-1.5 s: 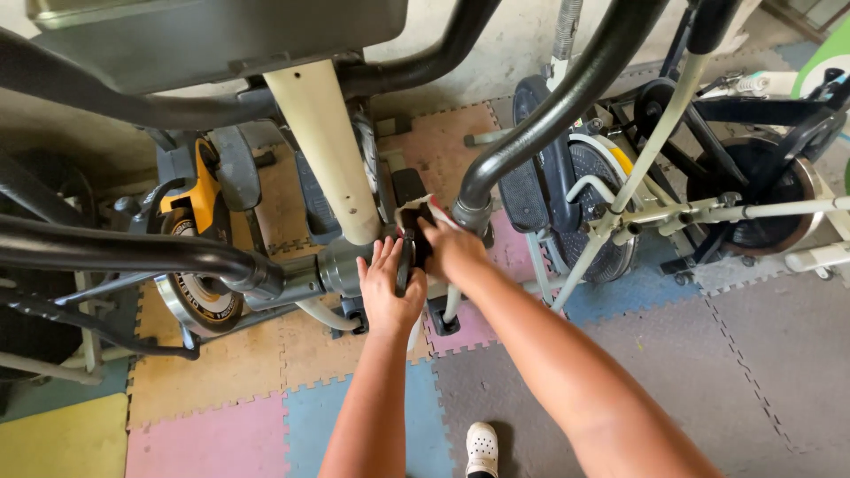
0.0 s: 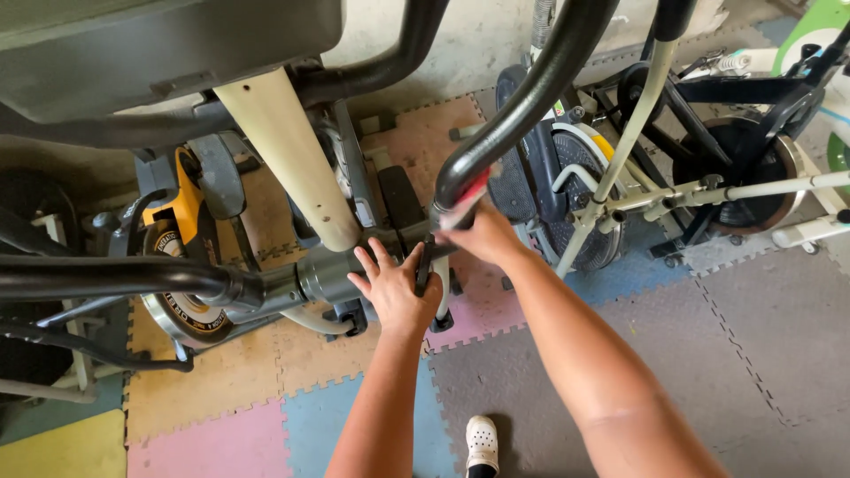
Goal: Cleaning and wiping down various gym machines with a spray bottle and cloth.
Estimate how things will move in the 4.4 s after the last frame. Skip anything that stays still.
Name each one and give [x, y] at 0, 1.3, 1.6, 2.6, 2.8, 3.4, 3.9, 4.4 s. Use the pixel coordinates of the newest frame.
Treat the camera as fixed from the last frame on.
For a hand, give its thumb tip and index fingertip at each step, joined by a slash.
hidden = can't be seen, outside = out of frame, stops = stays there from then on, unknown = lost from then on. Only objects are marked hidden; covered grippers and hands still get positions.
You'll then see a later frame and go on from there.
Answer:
white spray bottle with black trigger: [430, 279] [383, 287] [306, 232] [267, 163] [266, 152] [323, 70] [303, 53] [243, 197]
red and black cleaning cloth: [467, 199] [462, 4] outside outside outside outside [367, 44] outside
left hand: [431, 278]/[420, 243] [395, 219]/[374, 149] [345, 111]/outside [291, 133]/[284, 25] [281, 115]/[268, 9] [345, 39]/outside [329, 16]/outside [262, 102]/[245, 5]
right hand: [438, 236]/[452, 206] outside outside outside outside [354, 10]/outside [316, 49]/[297, 53] outside

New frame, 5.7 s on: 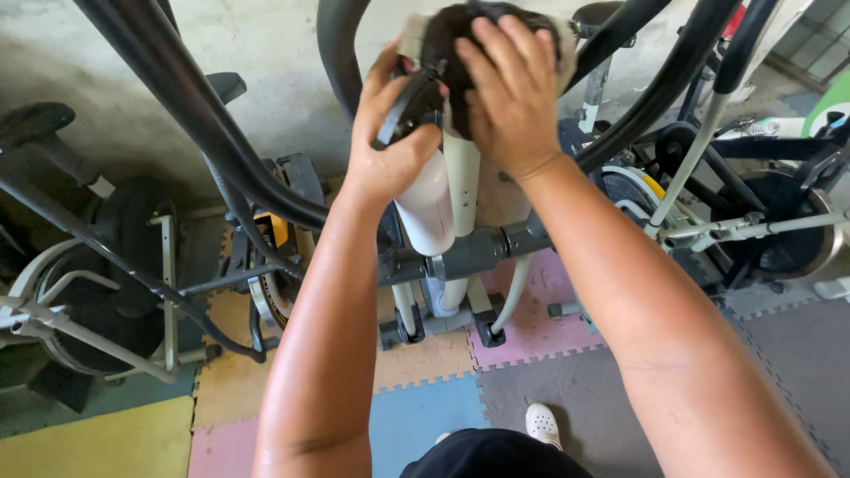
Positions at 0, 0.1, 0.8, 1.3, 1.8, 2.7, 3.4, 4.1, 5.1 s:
white spray bottle with black trigger: [422, 186] [423, 189] [400, 216] [400, 215] [441, 212] [434, 244] [539, 242] [613, 232] [653, 232]
red and black cleaning cloth: [478, 56] [506, 56] [495, 55] [492, 62] [505, 59] [546, 49] [666, 34] outside [793, 29]
left hand: [427, 128]/[436, 89] [424, 130]/[437, 89] [407, 173]/[419, 132] [398, 181]/[411, 137] [443, 180]/[463, 129] [441, 203]/[458, 164] [552, 202]/[581, 167] [614, 198]/[625, 163] [662, 199]/[674, 165]
right hand: [471, 90]/[467, 42] [518, 73]/[523, 25] [526, 31]/[527, 38] [471, 115]/[474, 71] [485, 114]/[482, 70] [541, 95]/[535, 42] outside outside outside

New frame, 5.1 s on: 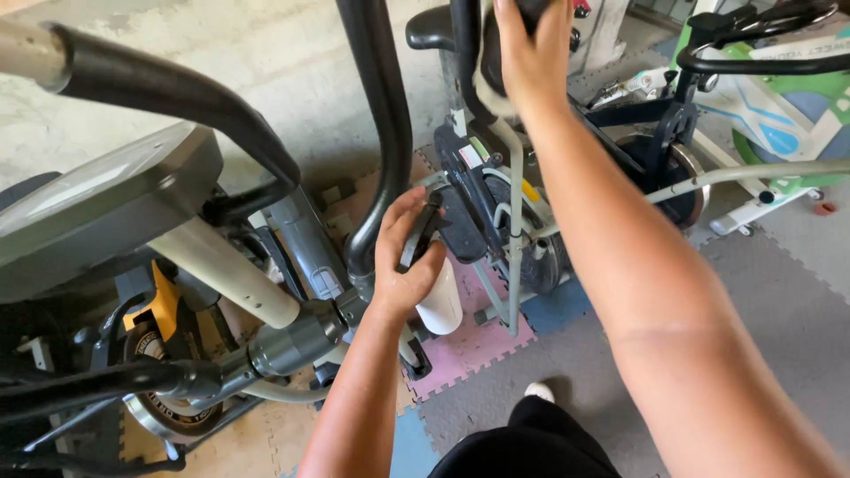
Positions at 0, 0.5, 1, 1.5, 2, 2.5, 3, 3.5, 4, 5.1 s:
white spray bottle with black trigger: [433, 283] [463, 247] [491, 220] [481, 240] [487, 267] [479, 234] [460, 232] [495, 249] [612, 242] [739, 237]
red and black cleaning cloth: [502, 60] [454, 86] [420, 4] [440, 140] [492, 200] [435, 37] [421, 109] [522, 170] [763, 175] [745, 175]
left hand: [433, 248]/[435, 213] [463, 215]/[463, 183] [482, 196]/[476, 166] [470, 209]/[455, 185] [480, 233]/[471, 212] [473, 197]/[460, 167] [453, 192]/[444, 162] [508, 213]/[510, 187] [637, 218]/[646, 188] [744, 215]/[745, 181]
right hand: [503, 5]/outside [438, 107]/[463, 77] outside [434, 160]/[426, 130] [475, 195]/[485, 173] [406, 12]/[402, 16] [405, 130]/[403, 106] [514, 171]/[523, 153] [748, 185]/[769, 155] [734, 173]/[729, 179]

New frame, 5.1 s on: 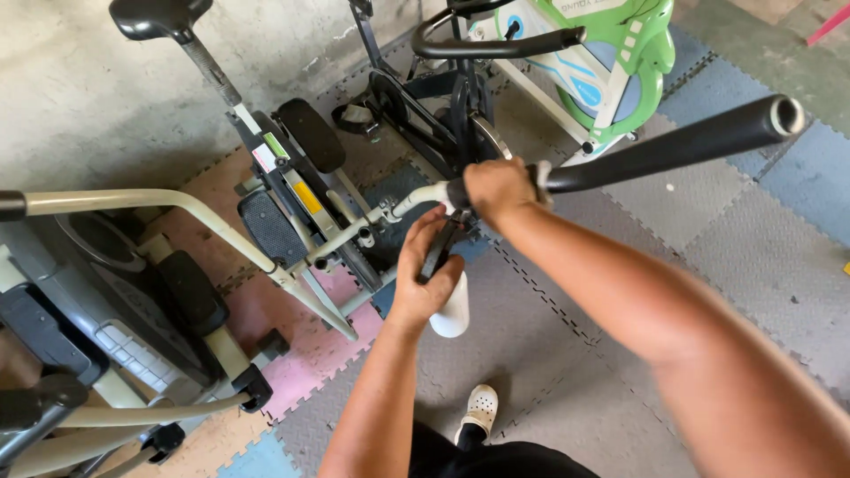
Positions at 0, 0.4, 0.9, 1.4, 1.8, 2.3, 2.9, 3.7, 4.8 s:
white spray bottle with black trigger: [448, 289] [427, 272] [413, 252] [415, 250] [444, 297] [463, 280] [507, 259] [486, 274] [503, 266]
red and black cleaning cloth: [498, 186] [469, 194] [431, 202] [462, 193] [425, 202] [485, 194] [594, 178] [549, 182] [595, 199]
left hand: [453, 264]/[451, 225] [428, 233]/[421, 202] [413, 213]/[407, 179] [403, 201]/[391, 178] [437, 244]/[421, 226] [457, 226]/[441, 206] [490, 216]/[469, 186] [479, 240]/[470, 200] [515, 224]/[459, 190]
right hand: [487, 186]/[486, 191] [427, 195]/[431, 187] [439, 215]/[444, 200] [445, 196]/[449, 198] [414, 198]/[414, 198] [489, 198]/[487, 182] [671, 111]/[587, 142] [561, 167]/[531, 194] [608, 144]/[598, 196]

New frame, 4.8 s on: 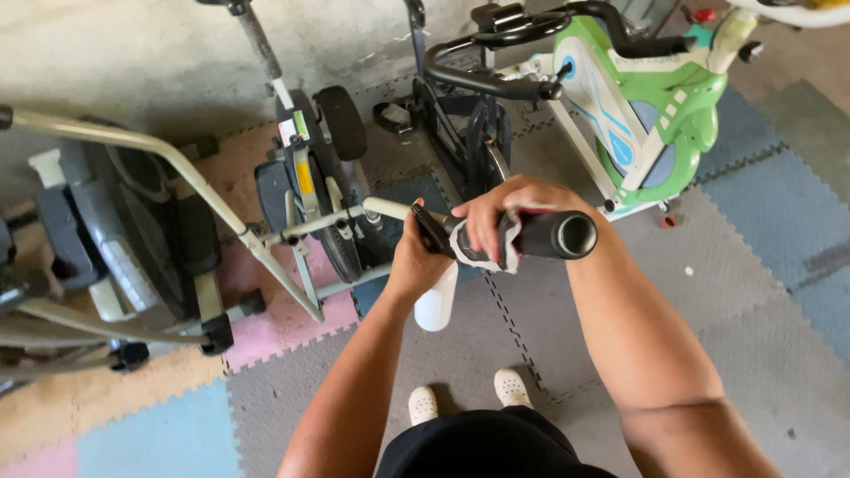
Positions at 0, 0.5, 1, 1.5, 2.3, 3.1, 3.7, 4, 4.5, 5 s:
white spray bottle with black trigger: [434, 283] [452, 285] [459, 298] [469, 288] [474, 333] [490, 330] [545, 227] [548, 208] [543, 201] [540, 181]
red and black cleaning cloth: [489, 239] [527, 239] [451, 221] [497, 233] [470, 215] [427, 226] [584, 53] [509, 114] [522, 112] [526, 118]
left hand: [459, 248]/[417, 197] [474, 245]/[418, 207] [452, 247]/[398, 234] [460, 243]/[405, 229] [477, 288]/[422, 262] [489, 284]/[435, 264] [546, 204]/[489, 183] [547, 179]/[490, 162] [538, 170]/[488, 155] [546, 149]/[497, 135]
right hand: [511, 189]/[498, 238] [517, 198]/[514, 255] [461, 189]/[448, 205] [516, 242]/[496, 181] [460, 225]/[464, 201] [450, 218]/[442, 206] [578, 96]/[577, 31] [504, 113]/[504, 99] [523, 105]/[524, 109] [526, 101]/[520, 108]

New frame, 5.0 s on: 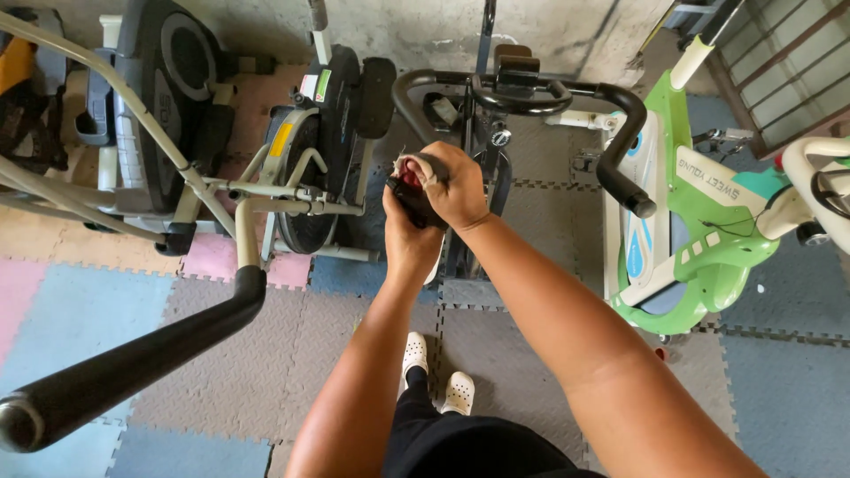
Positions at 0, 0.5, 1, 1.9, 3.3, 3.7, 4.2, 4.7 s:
white spray bottle with black trigger: [425, 239] [422, 244] [423, 244] [427, 227] [435, 223] [435, 245] [412, 224] [402, 202]
red and black cleaning cloth: [414, 173] [492, 138] [428, 177] [439, 189] [450, 196] [437, 175] [474, 237] [432, 166]
left hand: [446, 211]/[402, 174] [432, 215]/[388, 177] [440, 218]/[388, 184] [454, 212]/[384, 182] [490, 243]/[402, 186] [485, 257]/[393, 212] [440, 214]/[361, 208] [424, 196]/[388, 183]
right hand: [415, 156]/[417, 159] [499, 138]/[484, 125] [401, 173]/[426, 167] [454, 184]/[434, 198] [490, 187]/[465, 173] [455, 147]/[437, 158] [489, 185]/[454, 201] [432, 170]/[415, 173]

